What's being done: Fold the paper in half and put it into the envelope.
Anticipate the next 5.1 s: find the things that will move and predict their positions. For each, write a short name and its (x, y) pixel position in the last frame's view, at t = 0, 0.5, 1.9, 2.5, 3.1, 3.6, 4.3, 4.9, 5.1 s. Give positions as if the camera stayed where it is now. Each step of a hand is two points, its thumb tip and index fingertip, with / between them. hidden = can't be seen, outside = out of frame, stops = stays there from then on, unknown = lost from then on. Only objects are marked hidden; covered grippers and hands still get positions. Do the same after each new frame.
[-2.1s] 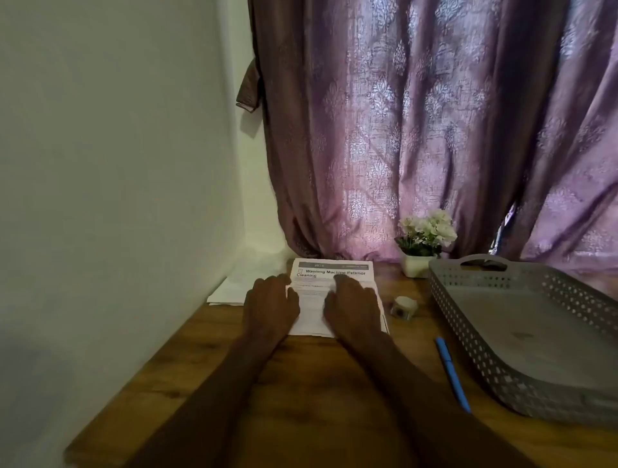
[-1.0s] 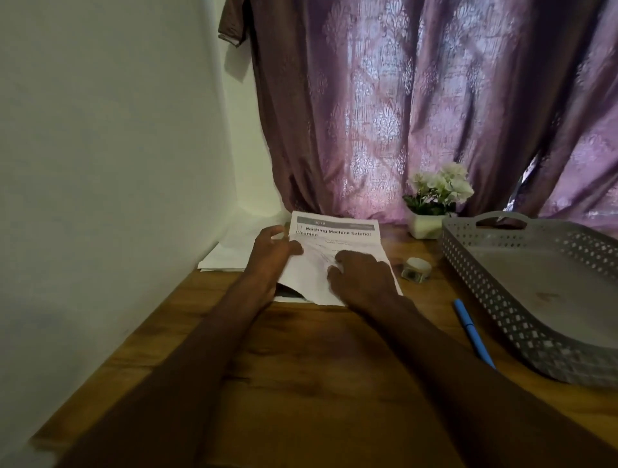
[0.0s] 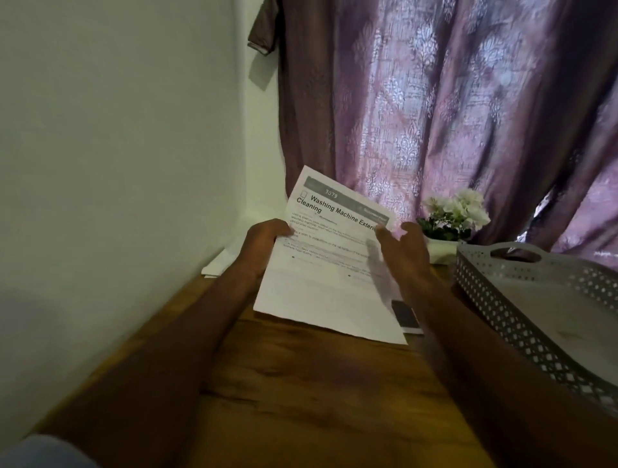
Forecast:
white printed paper sheet: (333, 261) (337, 265) (330, 289) (330, 293) (331, 286) (328, 286) (322, 271) (319, 279) (319, 283)
left hand: (291, 236)/(302, 233) (294, 221)/(296, 228) (281, 227)/(286, 227) (294, 224)/(288, 236) (274, 217)/(279, 240) (288, 215)/(286, 232) (276, 249)/(278, 241) (262, 236)/(281, 237) (283, 235)/(280, 238)
right hand: (380, 223)/(398, 223) (378, 227)/(390, 222) (382, 232)/(376, 232) (373, 237)/(380, 232) (364, 238)/(373, 236) (375, 228)/(377, 242) (365, 248)/(364, 241) (379, 259)/(373, 247) (381, 246)/(363, 242)

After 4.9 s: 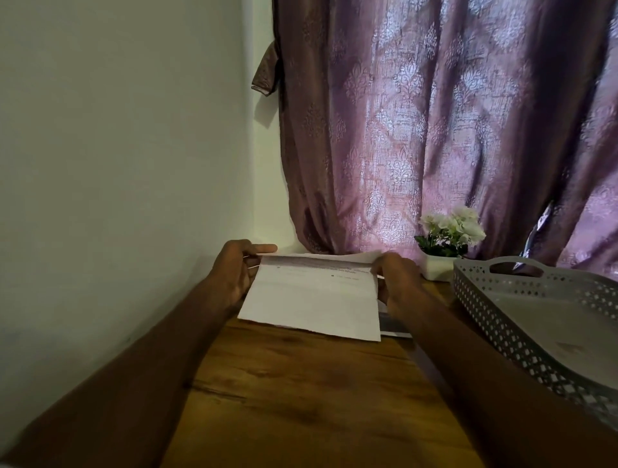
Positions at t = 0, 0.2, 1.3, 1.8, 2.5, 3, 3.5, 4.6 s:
white printed paper sheet: (314, 292) (314, 296) (312, 280) (313, 258) (312, 274) (314, 266) (316, 261) (315, 390)
left hand: (261, 252)/(278, 252) (280, 250)/(278, 254) (278, 239)/(271, 248) (279, 263)/(276, 258) (270, 258)/(275, 258) (279, 261)/(278, 261) (266, 242)/(263, 255) (330, 381)/(320, 336)
right hand: (372, 273)/(367, 262) (373, 260)/(357, 257) (369, 232)/(364, 249) (353, 258)/(361, 253) (369, 267)/(362, 259) (354, 263)/(365, 246) (363, 255)/(370, 241) (325, 377)/(310, 349)

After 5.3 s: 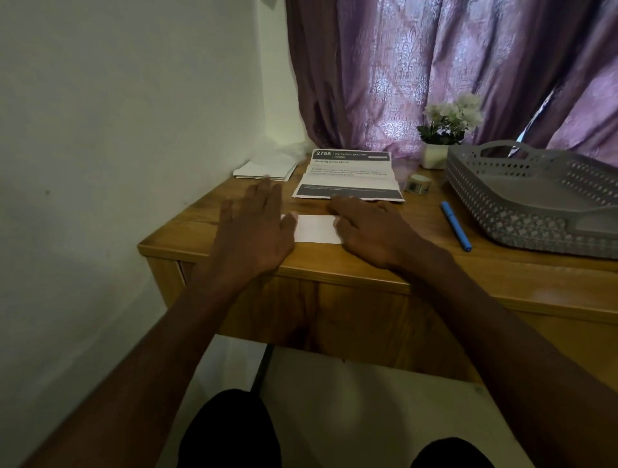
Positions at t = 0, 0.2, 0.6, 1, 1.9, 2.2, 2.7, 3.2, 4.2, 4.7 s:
white printed paper sheet: (316, 229) (310, 228) (313, 228) (321, 225) (323, 225) (329, 210) (353, 174) (340, 189) (343, 183) (343, 183)
white envelope with yellow strip: (268, 165) (268, 165) (268, 165) (268, 165) (268, 165) (268, 165) (268, 165) (268, 165) (268, 165) (253, 157)
left hand: (299, 213)/(281, 181) (319, 232)/(304, 206) (283, 233)/(298, 205) (298, 223)/(292, 208) (317, 229)/(301, 213) (313, 196)/(304, 193) (335, 168)/(326, 176) (313, 182)/(314, 177) (244, 175)/(249, 153) (249, 142)/(253, 156)
right hand: (336, 215)/(326, 204) (331, 218)/(324, 203) (343, 217)/(330, 203) (362, 216)/(365, 204) (367, 212)/(379, 200) (372, 196)/(395, 181) (362, 168)/(381, 153) (346, 182)/(362, 166) (274, 162)/(281, 161) (264, 168)/(265, 168)

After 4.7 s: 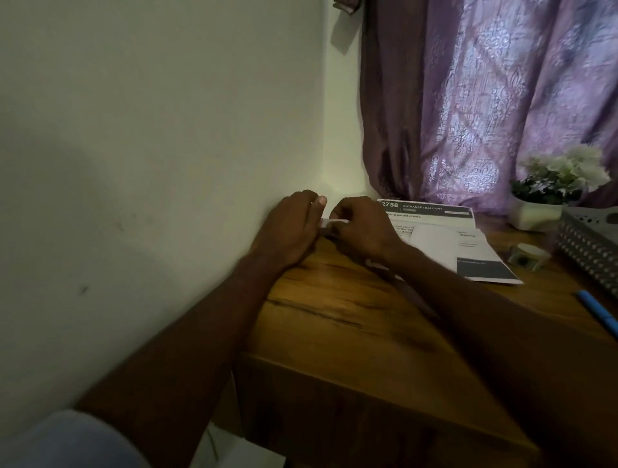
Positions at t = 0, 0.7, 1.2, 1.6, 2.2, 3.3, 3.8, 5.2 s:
white printed paper sheet: (432, 248) (432, 248) (432, 248) (432, 248) (438, 260) (456, 215) (455, 208) (484, 177)
white envelope with yellow strip: (328, 221) (413, 205) (379, 274) (345, 254) (336, 274) (344, 276) (357, 288) (364, 290)
left hand: (318, 198)/(318, 212) (336, 150)/(347, 178) (425, 178)/(427, 208) (393, 209)/(397, 203) (357, 207)/(351, 208) (368, 211)/(361, 217) (406, 222)/(400, 222) (406, 213)/(400, 221)
right hand: (330, 226)/(331, 225) (482, 172)/(468, 155) (438, 177)/(424, 163) (433, 173)/(423, 169) (399, 237)/(425, 222) (432, 199)/(445, 202) (440, 192)/(445, 189) (465, 176)/(468, 171)

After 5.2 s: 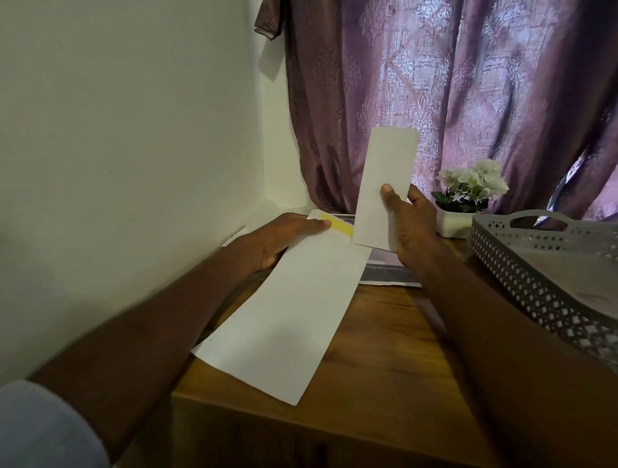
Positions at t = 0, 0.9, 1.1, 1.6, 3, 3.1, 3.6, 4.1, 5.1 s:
white printed paper sheet: (385, 188) (387, 188) (394, 185) (387, 179) (374, 176) (374, 177) (375, 191) (367, 196) (350, 203)
white envelope with yellow strip: (295, 304) (299, 310) (301, 305) (300, 305) (301, 314) (301, 315) (301, 305) (301, 301) (302, 291)
left hand: (329, 225)/(328, 233) (341, 235)/(335, 235) (339, 235)/(334, 234) (338, 230)/(331, 233) (345, 235)/(344, 229) (344, 233)/(342, 230) (339, 224)/(333, 224) (334, 224)/(332, 226) (330, 221)/(327, 228)
right hand: (381, 188)/(385, 183) (368, 201)/(385, 190) (372, 199)/(390, 189) (370, 199)/(385, 186) (350, 189)/(365, 187) (351, 191)/(368, 188) (350, 214)/(360, 202) (357, 201)/(360, 205) (362, 210)/(362, 212)

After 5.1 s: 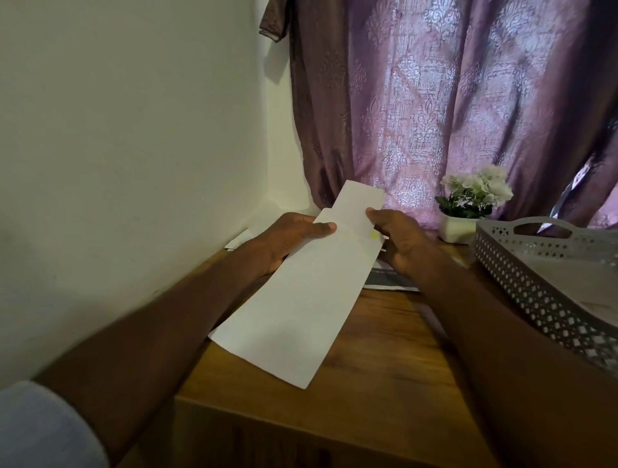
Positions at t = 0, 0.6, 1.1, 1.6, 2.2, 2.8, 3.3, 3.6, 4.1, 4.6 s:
white printed paper sheet: (355, 207) (349, 213) (347, 214) (345, 219) hidden hidden hidden hidden hidden hidden
left hand: (334, 225)/(330, 231) (331, 226)/(329, 231) (330, 224)/(328, 229) (335, 228)/(329, 234) (332, 225)/(327, 232) (327, 220)/(325, 231) (326, 220)/(323, 232) (315, 208)/(312, 225) (324, 210)/(320, 226) (321, 212)/(316, 227)
right hand: (366, 213)/(365, 216) (358, 218)/(356, 218) (354, 218)/(353, 221) (349, 227)/(345, 226) (343, 231)/(349, 220) (346, 232)/(343, 225) (345, 233)/(345, 222) (356, 208)/(349, 223) (366, 190)/(355, 226) (350, 199)/(353, 224)

